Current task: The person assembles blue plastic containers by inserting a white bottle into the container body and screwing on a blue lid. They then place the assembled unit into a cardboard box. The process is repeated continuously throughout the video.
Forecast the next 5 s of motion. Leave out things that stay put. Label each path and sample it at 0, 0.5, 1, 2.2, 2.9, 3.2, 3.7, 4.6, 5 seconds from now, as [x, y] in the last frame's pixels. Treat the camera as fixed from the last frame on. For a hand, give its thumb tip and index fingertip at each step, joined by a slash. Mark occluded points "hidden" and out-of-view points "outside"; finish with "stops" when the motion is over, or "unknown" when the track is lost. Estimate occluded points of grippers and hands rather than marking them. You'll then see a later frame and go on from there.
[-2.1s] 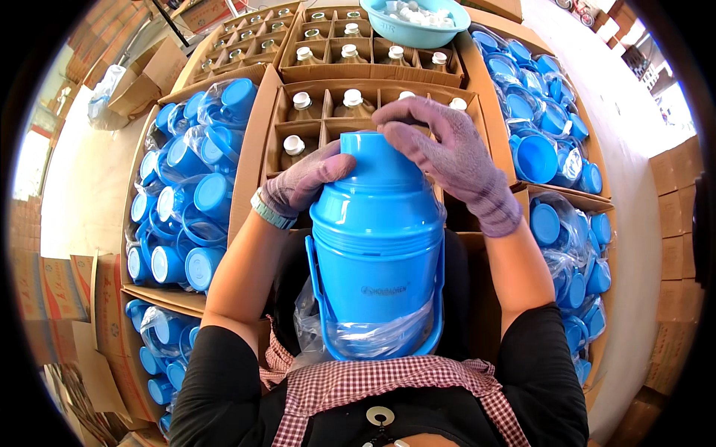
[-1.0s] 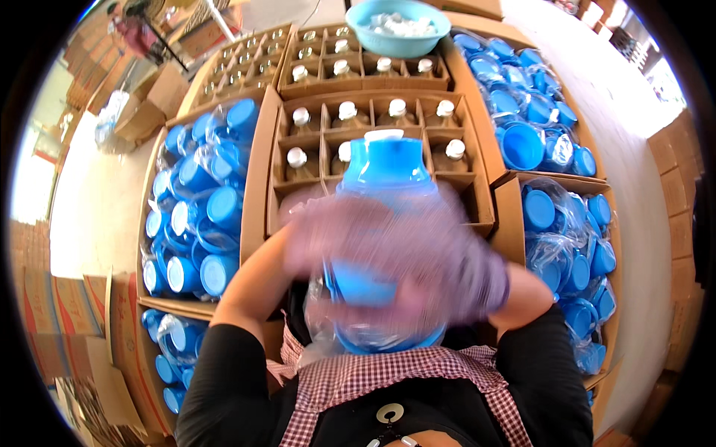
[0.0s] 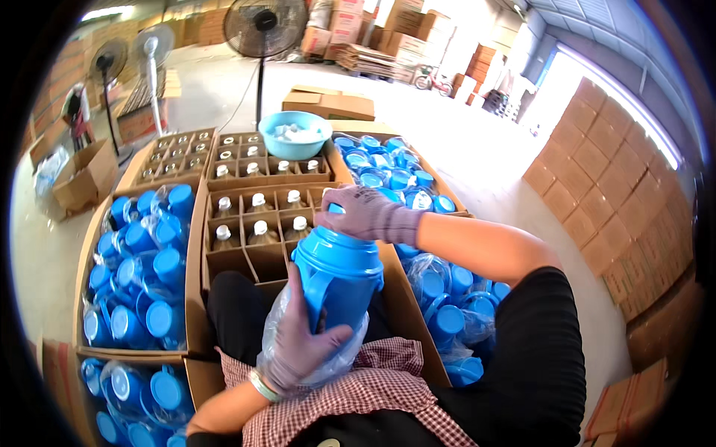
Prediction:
blue thermos with plastic wrap: [330, 291] [317, 289] [305, 296] [302, 296] [255, 264] [278, 256] [279, 254] [268, 261] [412, 294]
left hand: [347, 338]/[298, 274] [321, 323]/[294, 247] [282, 299]/[294, 239] [230, 284]/[226, 189] [181, 279]/[193, 266] [193, 280]/[224, 262] [206, 284]/[221, 261] [198, 293]/[222, 273] [362, 287]/[375, 247]
right hand: [320, 228]/[325, 220] [323, 227]/[313, 208] [343, 257]/[316, 237] [328, 305]/[331, 141] [364, 293]/[364, 285] [380, 284]/[383, 268] [370, 300]/[357, 270] [381, 294]/[371, 279] [475, 326]/[513, 269]

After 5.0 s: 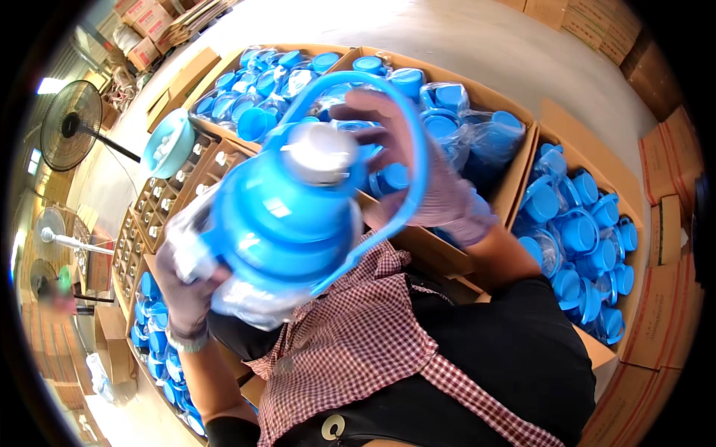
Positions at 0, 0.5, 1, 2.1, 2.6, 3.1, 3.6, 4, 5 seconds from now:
blue thermos with plastic wrap: [280, 223] [530, 160] [499, 176] [469, 170] stops
blue thermos body with plastic wrap: [489, 151] [489, 151] [489, 151] [489, 151] [489, 151] [492, 118] [202, 186] [235, 274] [234, 285]
blue thermos screw-on top: hidden hidden hidden hidden [496, 128] [497, 86] [149, 108] [192, 231] [186, 249]
blue cup lid: [503, 131] hidden hidden [506, 113] [492, 166] [485, 165] stops
left hand: [222, 272]/[202, 226] [474, 182]/[468, 146] [460, 160]/[461, 157] [174, 345]/[176, 333] [173, 323]/[181, 315] [159, 339]/[164, 330] [302, 277]/[214, 200] [180, 299]/[170, 279] [174, 279]/[179, 254]
right hand: [352, 225]/[354, 95] [537, 169]/[544, 117] [494, 150]/[481, 124] [504, 113]/[520, 96] [481, 162]/[485, 135] [493, 77]/[494, 71] [131, 128]/[191, 66] [308, 232]/[328, 232] [263, 279]/[265, 259]

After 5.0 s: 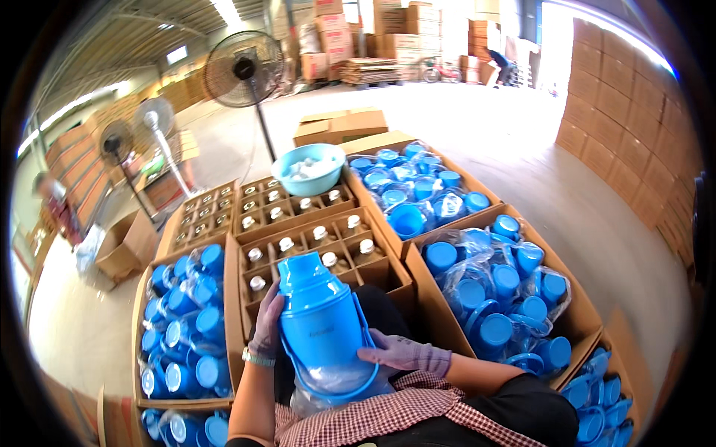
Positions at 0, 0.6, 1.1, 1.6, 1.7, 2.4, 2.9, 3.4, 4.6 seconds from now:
blue thermos body with plastic wrap: [327, 341] [316, 313] [311, 310] [310, 314] [314, 314] [320, 326] stops
blue thermos screw-on top: [308, 283] [298, 270] [298, 269] [297, 270] [303, 270] [302, 272] [302, 277] [240, 271] [282, 245]
silver glass liner with white stopper: [332, 265] [332, 265] [332, 265] [332, 265] [332, 265] [332, 265] [332, 265] [322, 252] [302, 284]
left hand: [281, 297]/[292, 277] [298, 349]/[305, 323] [267, 299]/[274, 276] [254, 295]/[282, 287] [266, 304]/[285, 288] [267, 310]/[295, 309] [273, 256]/[303, 257] [202, 275]/[223, 255] [250, 235]/[274, 230]
right hand: [358, 354]/[358, 336] [340, 280]/[336, 266] [336, 296]/[328, 268] [345, 280]/[333, 259] [343, 276]/[334, 269] [346, 269]/[338, 272] [342, 241]/[328, 247] [318, 248]/[317, 225] [292, 258]/[299, 252]

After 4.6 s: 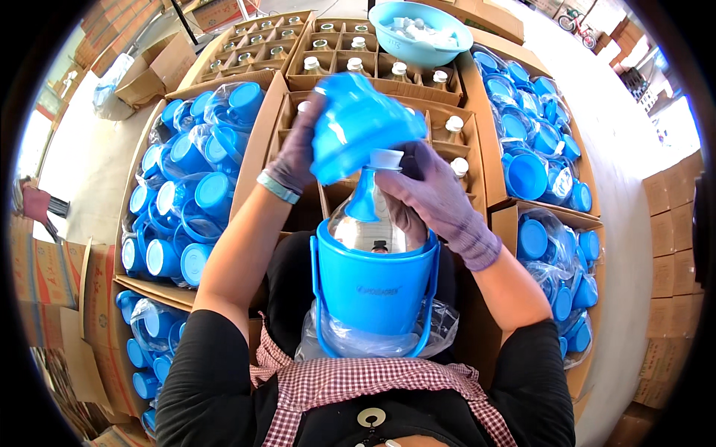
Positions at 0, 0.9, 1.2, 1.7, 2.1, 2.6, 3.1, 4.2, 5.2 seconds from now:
blue thermos body with plastic wrap: [374, 291] [370, 298] [372, 297] [369, 301] [369, 289] [374, 358] [349, 415] [398, 354] [350, 396]
blue thermos screw-on top: [360, 126] [378, 204] [380, 204] [380, 210] [378, 201] [398, 363] outside [477, 342] [427, 408]
silver glass liner with white stopper: [375, 218] [381, 151] [383, 156] [384, 160] [378, 152] [373, 260] outside hidden outside
left hand: [312, 97]/[356, 99] [347, 179]/[383, 169] [371, 190]/[358, 173] [283, 229]/[323, 226] [322, 205]/[338, 203] [345, 233]/[368, 220] [299, 399]/[334, 314] [422, 410]/[396, 320] [348, 429]/[337, 319]
right hand: [379, 175]/[388, 157] [358, 225]/[379, 137] [436, 214]/[399, 135] [413, 270]/[426, 241] [415, 258]/[416, 233] [377, 394]/[311, 335] outside [492, 309]/[500, 255] [456, 441]/[447, 395]

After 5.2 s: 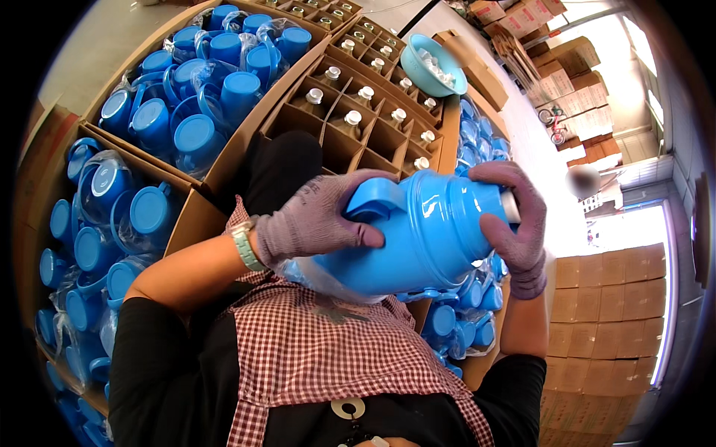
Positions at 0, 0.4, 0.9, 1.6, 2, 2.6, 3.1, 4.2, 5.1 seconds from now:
blue thermos body with plastic wrap: [364, 248] [380, 255] [367, 231] [399, 162] [380, 164] [376, 174] [401, 179] [545, 377] [465, 371]
blue thermos screw-on top: [453, 221] [495, 260] [414, 197] [409, 77] [365, 57] [374, 50] [399, 39] [547, 406] [470, 379]
silver glass liner with white stopper: [509, 207] [491, 209] [399, 146] hidden hidden hidden hidden [467, 380] hidden
left hand: [376, 261]/[387, 170] [363, 162]/[410, 140] [288, 178]/[298, 161] [295, 110]/[333, 116] [299, 104]/[329, 109] [300, 102]/[328, 98] [316, 103]/[344, 99] [509, 362]/[529, 362] [332, 184]/[349, 171]
right hand: [484, 221]/[484, 174] [476, 244]/[492, 174] [483, 221]/[511, 148] [461, 242]/[484, 225] [416, 227]/[427, 211] [412, 238]/[431, 220] [444, 248]/[455, 236] [491, 378]/[528, 380] [463, 372]/[465, 363]

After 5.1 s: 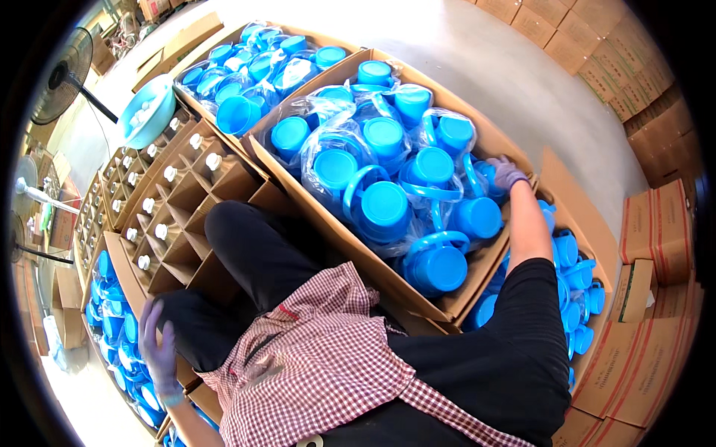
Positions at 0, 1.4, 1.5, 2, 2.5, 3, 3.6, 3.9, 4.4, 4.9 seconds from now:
blue thermos shell with plastic wrap: [446, 145] [453, 151] [449, 149] [449, 145] [453, 103] [200, 265] [220, 293] [179, 326] [204, 294] [203, 274]
blue cup lid: [454, 132] [464, 138] [460, 136] [450, 130] [465, 41] [159, 163] [126, 272] [131, 236] [151, 211] [191, 96]
left hand: [167, 328]/[160, 309] [148, 347]/[140, 337] [147, 353]/[139, 343] [151, 341]/[144, 330] [147, 313]/[134, 292] [154, 318]/[126, 281] [179, 290]/[186, 268] [166, 339]/[148, 315] [185, 279]/[140, 218] [159, 279]/[139, 225]
right hand: [495, 175]/[487, 165] [467, 145]/[470, 119] [478, 145]/[487, 123] [430, 135]/[447, 118] [477, 41]/[483, 35] [165, 215]/[67, 78] [155, 347]/[99, 258] [131, 292]/[108, 232] [148, 231]/[136, 193] [178, 137]/[169, 109]

